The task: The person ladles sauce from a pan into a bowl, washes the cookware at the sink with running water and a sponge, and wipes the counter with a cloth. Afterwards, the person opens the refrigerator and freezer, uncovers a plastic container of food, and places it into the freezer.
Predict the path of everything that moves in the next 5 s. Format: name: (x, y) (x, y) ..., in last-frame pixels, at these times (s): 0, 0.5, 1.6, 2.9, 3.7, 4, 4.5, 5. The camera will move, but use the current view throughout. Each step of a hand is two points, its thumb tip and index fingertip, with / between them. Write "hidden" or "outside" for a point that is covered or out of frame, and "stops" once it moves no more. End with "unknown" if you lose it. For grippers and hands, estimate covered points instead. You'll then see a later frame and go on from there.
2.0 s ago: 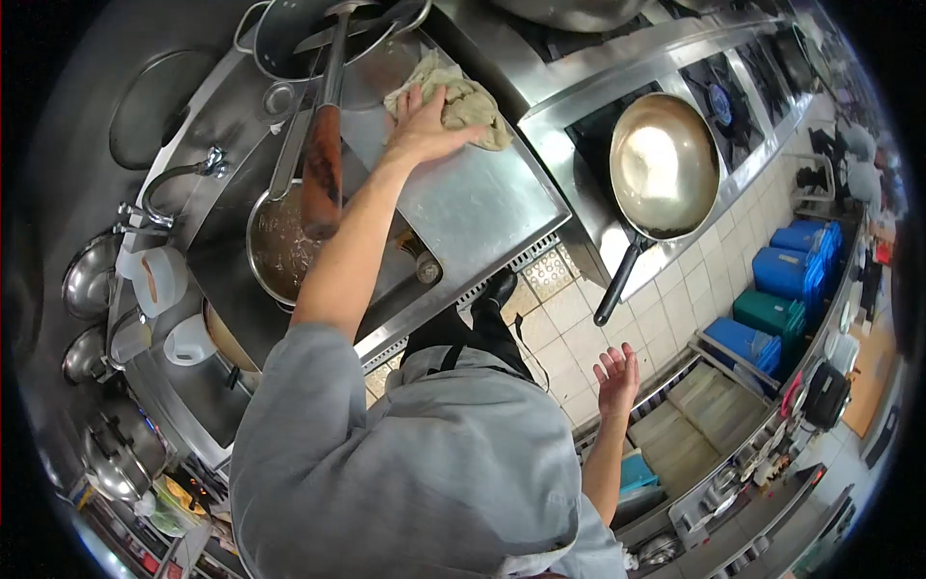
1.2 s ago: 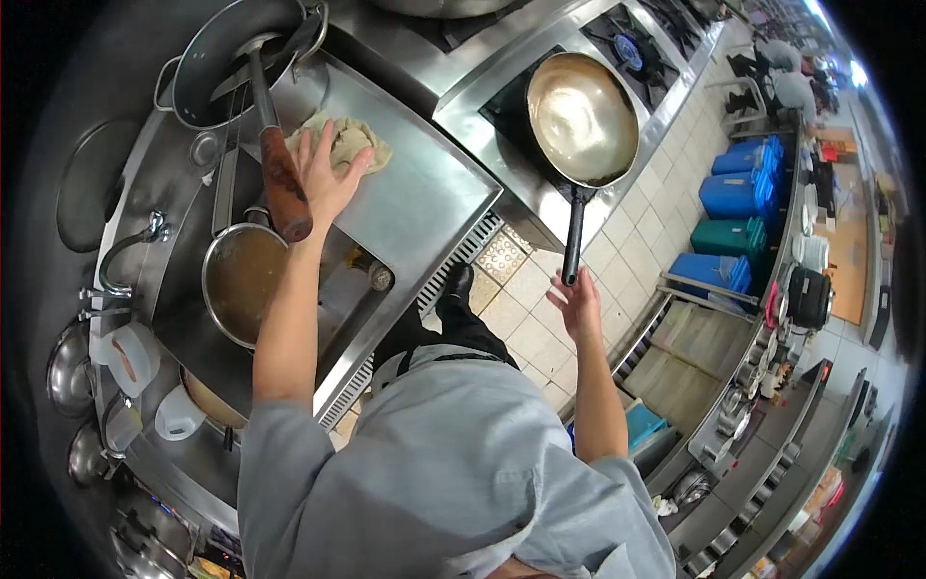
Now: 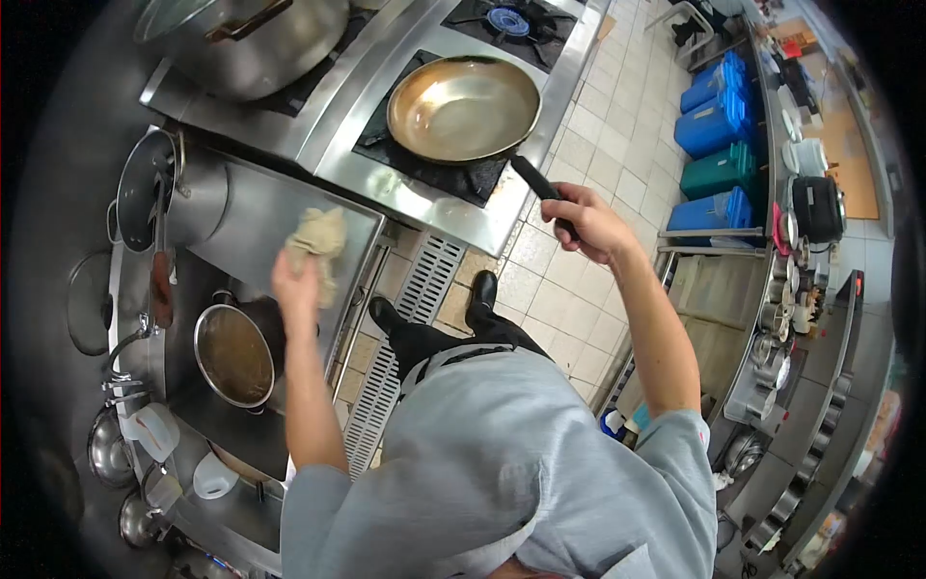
beige cleaning cloth: (317, 246) (530, 173) (391, 180) (257, 229) (257, 229) (257, 229) (257, 229) hidden
steel frying pan with black handle: (464, 111) (461, 103) (448, 114) (450, 105) (439, 113) (439, 113) (439, 113) hidden
left hand: (314, 255)/(302, 240) (518, 185)/(516, 169) (376, 187)/(366, 163) (309, 427)/(279, 434) (566, 475)/(568, 473) (566, 483)/(567, 479) (535, 541)/(535, 540) (523, 534)/(528, 532)
right hand: (544, 205)/(542, 205) (539, 197)/(531, 193) (491, 231)/(483, 226) (519, 223)/(497, 240) (479, 354)/(482, 344) (437, 462)/(437, 453) (420, 493)/(419, 484) (368, 543)/(367, 536)

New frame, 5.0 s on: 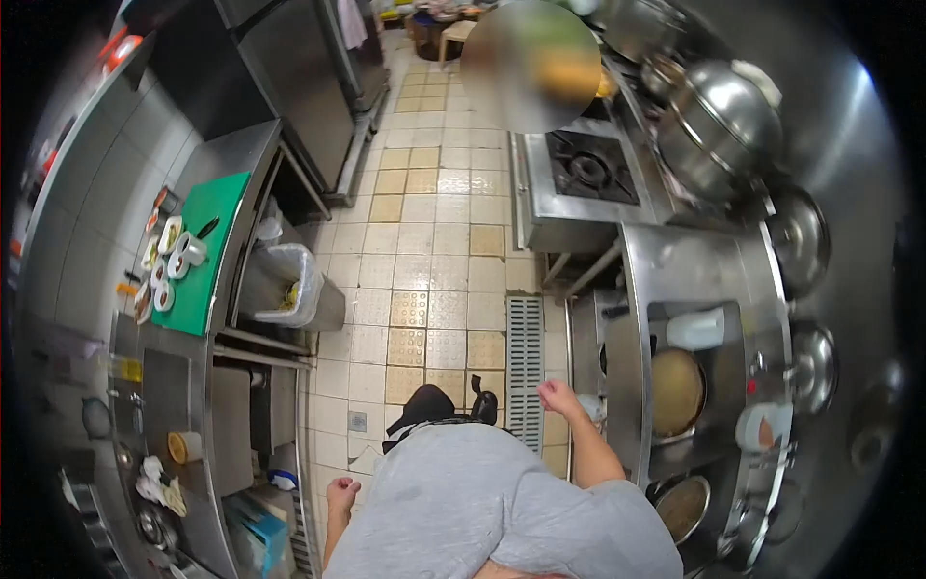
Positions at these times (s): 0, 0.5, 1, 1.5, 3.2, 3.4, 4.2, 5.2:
dark refrigerator door with shelves: (307, 94) (307, 94) (307, 94) (307, 94) (280, 57) (306, 37) (362, 15) (371, 17)
left hand: (358, 484)/(350, 481) (323, 378)/(323, 381) (263, 140)/(269, 145) (260, 56)/(259, 57) (239, 7)/(230, 8) (242, 12)/(231, 13) (325, 136)/(323, 151) (315, 77)/(308, 84)
right hand: (537, 385)/(539, 389) (498, 315)/(503, 321) (471, 194)/(471, 199) (469, 130)/(468, 136) (265, 16)/(268, 17) outside/(300, 3) outside (439, 9)/(439, 10)

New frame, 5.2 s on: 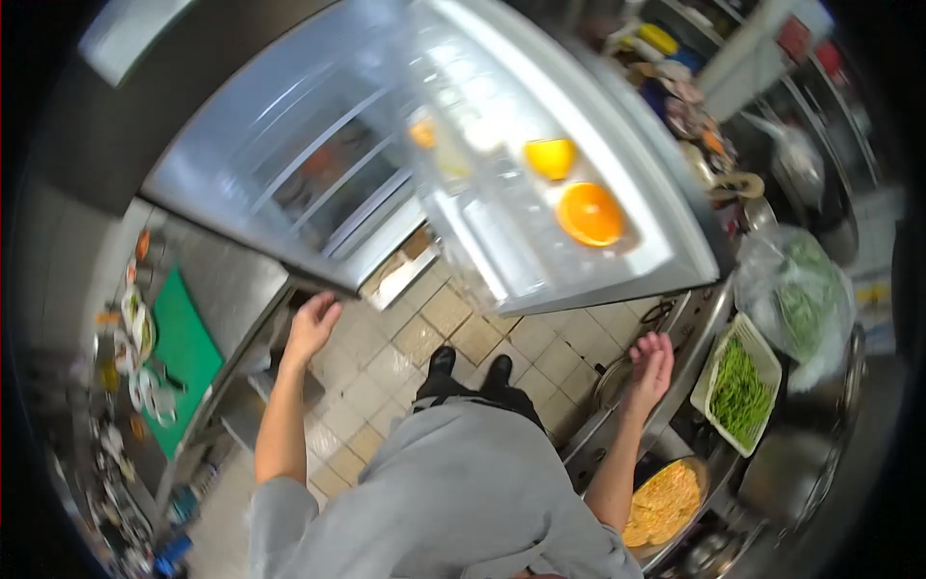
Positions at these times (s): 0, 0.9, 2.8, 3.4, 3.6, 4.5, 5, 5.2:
dark refrigerator door with shelves: (557, 181) (515, 164) outside stops
left hand: (338, 309)/(331, 296) (429, 324)/(425, 324) (565, 169)/(552, 171) unknown
right hand: (659, 353)/(662, 335) (613, 266)/(600, 251) (775, 34)/(768, 17) (776, 66)/(770, 55) (775, 69)/(769, 59) (783, 85)/(778, 76) stops

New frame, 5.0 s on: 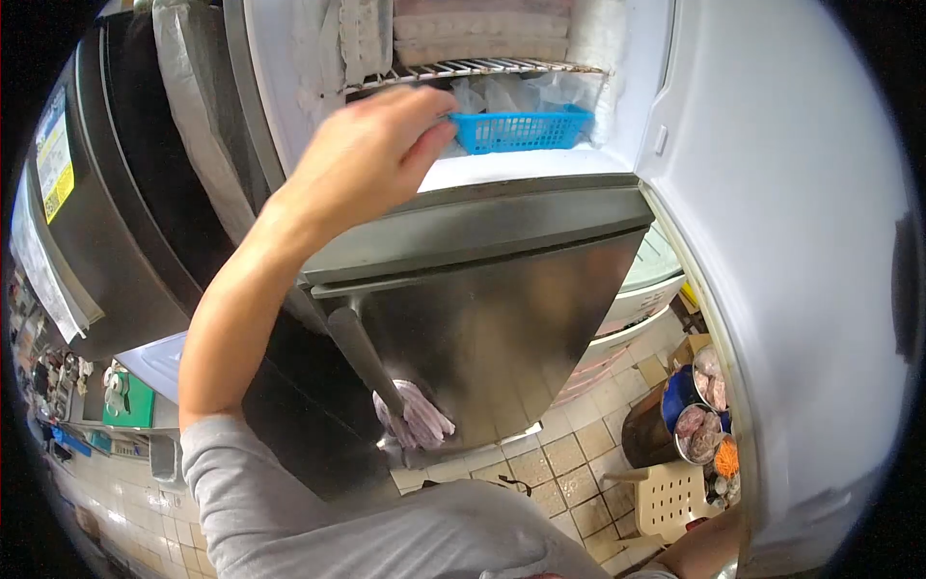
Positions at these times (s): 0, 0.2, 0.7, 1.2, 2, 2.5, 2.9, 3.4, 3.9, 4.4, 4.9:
grey freezer door with white lining: (789, 275) (790, 280) (784, 278) (787, 278) (807, 271) (807, 271) (807, 271) (807, 271) (807, 271) (818, 296) (533, 160)
translucent lidded plastic food container: (407, 131) (413, 131) (411, 137) (411, 139) (426, 158) (561, 317) (608, 417) (579, 467) (562, 485) (590, 511) (658, 544)
small steel bowl of pale pink meat: (403, 99) (403, 99) (403, 99) (403, 99) (403, 99) (403, 99) (403, 99) (407, 121) (402, 109) (354, 187) (502, 467)
left hand: (424, 126)/(435, 98) (398, 128)/(406, 110) (394, 130)/(396, 123) (400, 132)/(395, 123) (378, 197)/(392, 124) (530, 470)/(545, 461) (553, 507)/(592, 472) (401, 138)/(379, 119) (394, 105)/(383, 112) (349, 211)/(339, 204) (445, 491)/(433, 473)
right hand: (809, 479)/(814, 455) (811, 478)/(816, 454) (808, 481)/(813, 456) (809, 479)/(814, 456) (693, 388)/(660, 357) (697, 388)/(609, 341) (621, 455)/(592, 434) (579, 513)/(579, 487) (556, 526)/(559, 502) (584, 547)/(582, 524) (650, 576)/(645, 562)

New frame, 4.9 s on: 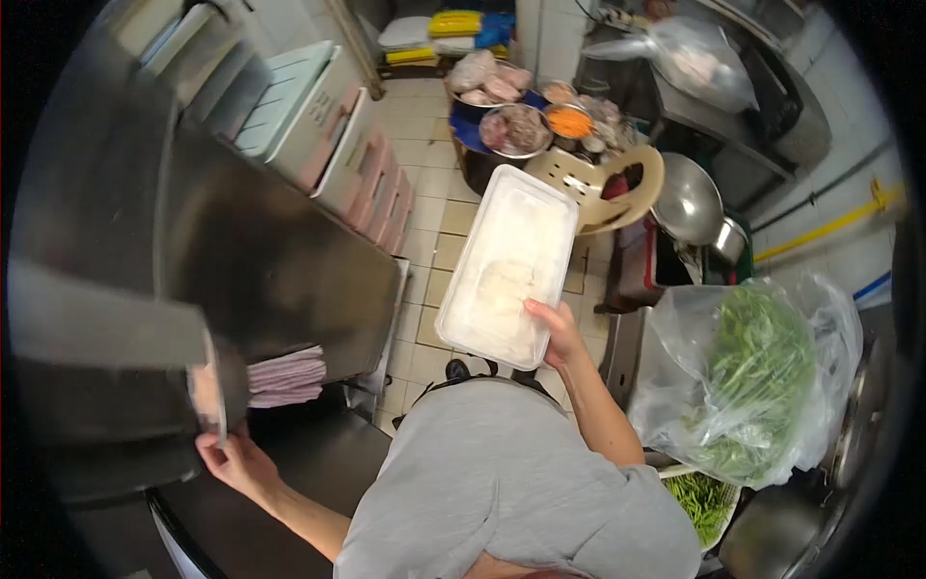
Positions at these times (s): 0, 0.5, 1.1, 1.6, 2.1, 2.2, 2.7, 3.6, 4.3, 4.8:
translucent lidded plastic food container: (508, 266) (604, 253) (602, 192) (590, 195) (580, 202) (580, 200) (583, 181) (746, 250) (618, 553) outside
small steel bowl of pale pink meat: (208, 388) (428, 238) (512, 116) (560, 80) (560, 75) (562, 80) (578, 71) hidden hidden hidden
left hand: (224, 432)/(215, 428) (420, 284)/(406, 282) (501, 149)/(495, 143) (550, 97)/(547, 94) (559, 86)/(555, 84) (558, 92)/(557, 90) (577, 96)/(576, 95) (731, 182)/(731, 198) (695, 549)/(687, 543) outside
right hand: (529, 304)/(519, 293) (617, 282)/(607, 273) (604, 199)/(601, 210) (590, 196)/(591, 212) (581, 199)/(581, 217) (580, 197)/(580, 215) (580, 181)/(584, 196) (656, 266)/(674, 293) (539, 573)/(540, 574) outside

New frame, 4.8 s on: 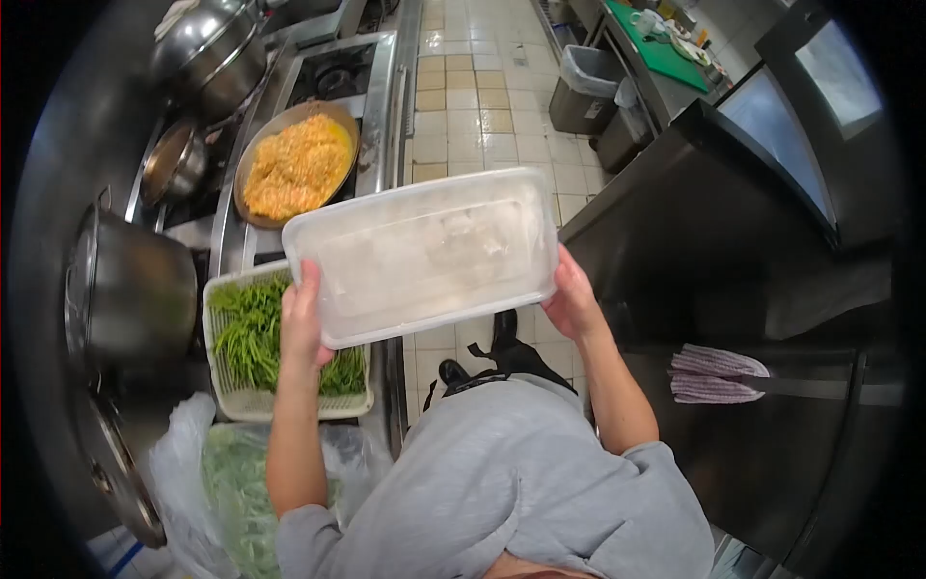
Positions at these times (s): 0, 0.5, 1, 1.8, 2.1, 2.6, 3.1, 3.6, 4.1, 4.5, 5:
translucent lidded plastic food container: (422, 256) (480, 104) (493, 42) (555, 113) (563, 110) (568, 116) (574, 123) (573, 120) (573, 114) (572, 79) (622, 89)
left hand: (305, 262)/(330, 260) (402, 64)/(410, 86) (435, 9)/(443, 26) (538, 67)/(534, 77) (516, 73)/(513, 74) (522, 87)/(512, 84) (536, 92)/(522, 86) (538, 89)/(529, 86) (554, 65)/(547, 78) (526, 37)/(532, 59) (575, 64)/(573, 64)
right hand: (560, 265)/(537, 232) (552, 158)/(541, 144) (580, 146)/(607, 149) (601, 151)/(599, 157) (609, 143)/(612, 150) (611, 143)/(618, 147) (611, 153)/(620, 159) (603, 154)/(621, 159) (612, 145)/(622, 150) (608, 101)/(616, 110) (608, 102)/(620, 111)

